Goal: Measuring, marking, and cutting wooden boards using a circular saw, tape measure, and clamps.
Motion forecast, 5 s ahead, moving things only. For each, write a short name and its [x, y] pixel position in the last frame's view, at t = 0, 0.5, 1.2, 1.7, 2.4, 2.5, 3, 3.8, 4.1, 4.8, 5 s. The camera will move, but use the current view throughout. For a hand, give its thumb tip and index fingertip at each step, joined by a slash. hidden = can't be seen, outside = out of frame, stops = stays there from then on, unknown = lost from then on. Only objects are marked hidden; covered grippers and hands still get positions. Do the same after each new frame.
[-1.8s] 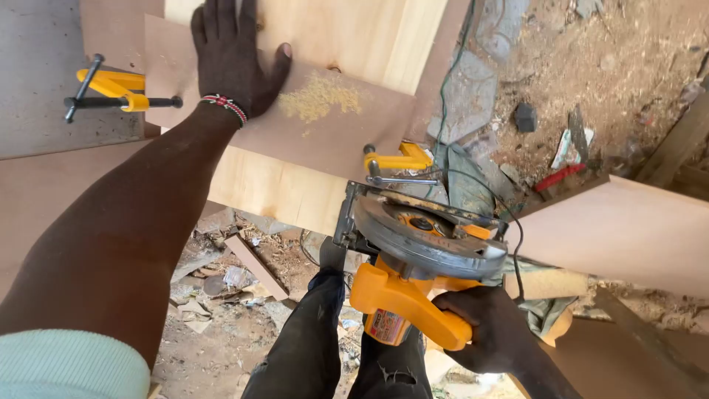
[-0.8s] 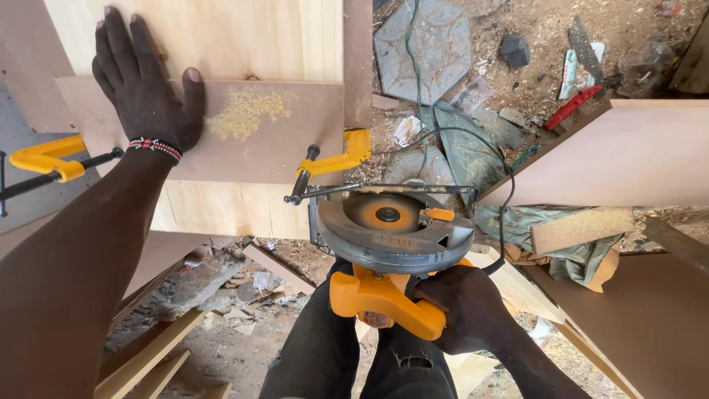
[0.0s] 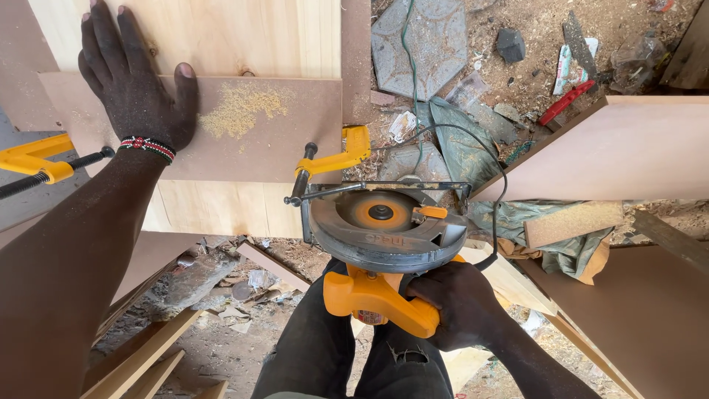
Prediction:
orange and grey circular saw: [383, 249] [377, 248] [360, 246] [355, 246] [345, 245] [343, 245] [331, 246] [313, 247] [302, 246] [284, 247] [279, 248]
left hand: [185, 66]/[123, 9] [185, 64]/[119, 5] [187, 62]/[122, 5] [193, 55]/[132, 5] [189, 41]/outside [192, 43]/outside [192, 45]/outside [193, 43]/outside [194, 43]/outside [189, 44]/outside [190, 44]/outside
right hand: [413, 316]/[407, 304] [401, 318]/[400, 305] [384, 315]/[385, 308] [382, 320]/[359, 291] [371, 316]/[358, 297] [372, 319]/[358, 303] [357, 320]/[360, 309] [340, 321]/[346, 311] [328, 319]/[335, 311] [310, 319]/[303, 307] [307, 320]/[300, 308]

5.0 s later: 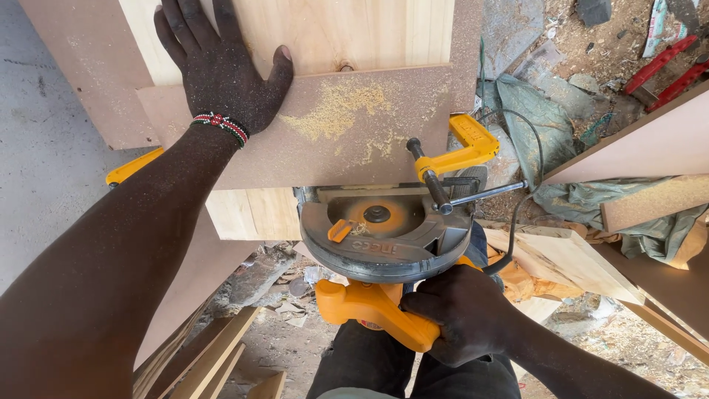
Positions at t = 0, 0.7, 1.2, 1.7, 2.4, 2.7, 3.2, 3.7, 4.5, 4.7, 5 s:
orange and grey circular saw: [383, 255] [362, 257] [343, 257] [333, 257] [320, 259] [316, 260] [306, 260] [301, 260] [286, 260] [283, 261] [276, 259]
right hand: [425, 330]/[415, 318] [405, 331]/[387, 313] [381, 332]/[363, 313] [364, 332]/[351, 312] [352, 334]/[346, 319] [351, 336]/[346, 318] [340, 335]/[334, 316] [335, 334]/[325, 315] [312, 335]/[309, 314] [311, 338]/[305, 313] [302, 333]/[299, 313]

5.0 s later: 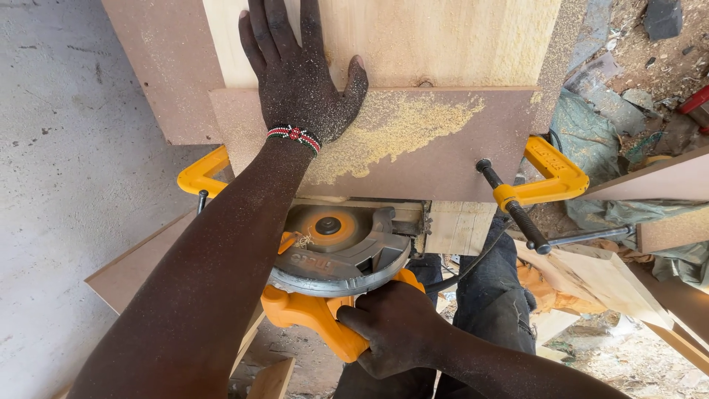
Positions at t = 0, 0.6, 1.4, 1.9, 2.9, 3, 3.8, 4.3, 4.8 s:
orange and grey circular saw: [335, 269] [324, 267] [310, 266] [311, 263] [296, 248] [309, 254] [602, 201] outside outside
right hand: [360, 345]/[358, 326] [354, 352]/[341, 321] [334, 349]/[323, 319] [324, 347]/[316, 319] [266, 301]/[267, 340] [240, 353]/[258, 340] [536, 256]/[519, 230] outside outside

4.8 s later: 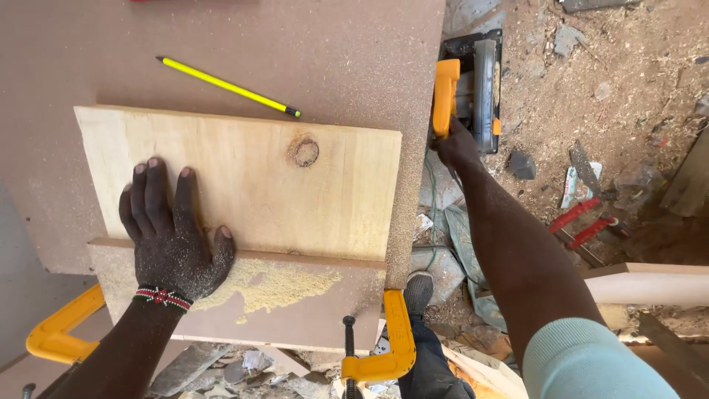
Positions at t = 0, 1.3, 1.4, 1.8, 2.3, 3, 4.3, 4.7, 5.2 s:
yellow C-clamp: [61, 332] [26, 339] [52, 342] [75, 310] outside [40, 358] [44, 339] outside outside
yellow C-clamp: [388, 352] [360, 380] [375, 379] outside outside outside outside hidden hidden
left hand: [224, 225]/[185, 172] [73, 394]/[90, 335] [91, 366]/[111, 329] [60, 300]/[28, 291] [126, 365]/[59, 329] [36, 366]/[25, 365] [63, 341]/[58, 316] outside outside
right hand: [432, 144]/[439, 119] [327, 392]/[324, 372] [344, 379]/[339, 371] outside outside outside/[419, 338] outside [284, 217]/[303, 178] [242, 52]/outside

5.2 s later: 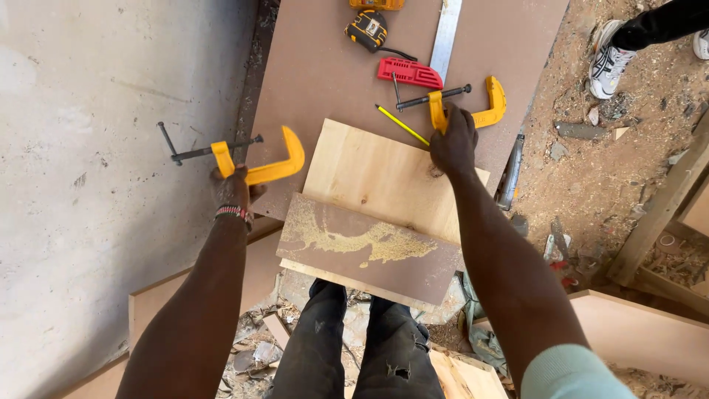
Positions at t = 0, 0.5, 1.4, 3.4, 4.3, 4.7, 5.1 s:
yellow C-clamp: [253, 164] [310, 107] [310, 107] hidden hidden hidden hidden
yellow C-clamp: [468, 109] [450, 101] [450, 101] hidden hidden hidden hidden
brown MDF guide strip: [368, 248] [363, 244] [400, 75] hidden hidden hidden hidden
wide pale pine board: [388, 199] [388, 199] [379, 230] outside [203, 351] [166, 309] [162, 319]
left hand: [242, 167]/[229, 168] [298, 130]/[305, 128] [327, 265]/[326, 258] outside outside outside outside
right hand: [438, 131]/[445, 105] [359, 283]/[377, 232] [397, 120]/[405, 76] outside outside outside/[134, 387] outside

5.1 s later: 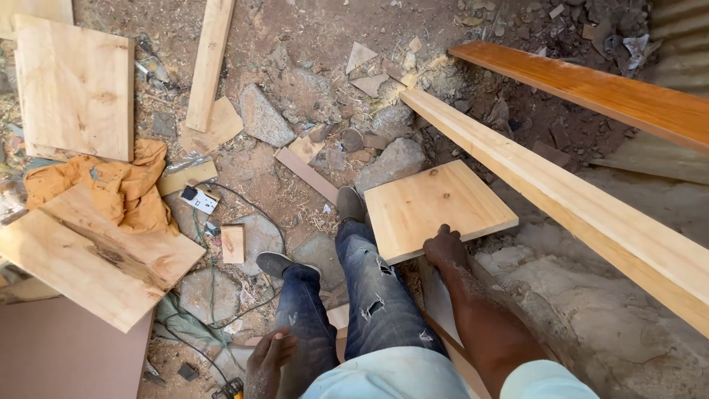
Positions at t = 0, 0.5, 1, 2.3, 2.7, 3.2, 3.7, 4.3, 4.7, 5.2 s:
wide pale pine board: [436, 209] [443, 201] [460, 190] [460, 190] [460, 190] hidden hidden hidden hidden hidden
left hand: [278, 331]/[289, 330] [252, 344]/[264, 339] [174, 326]/[192, 320] outside outside outside unknown
right hand: [432, 243]/[440, 235] [414, 259]/[427, 245] [295, 239]/[301, 237] outside outside outside unknown

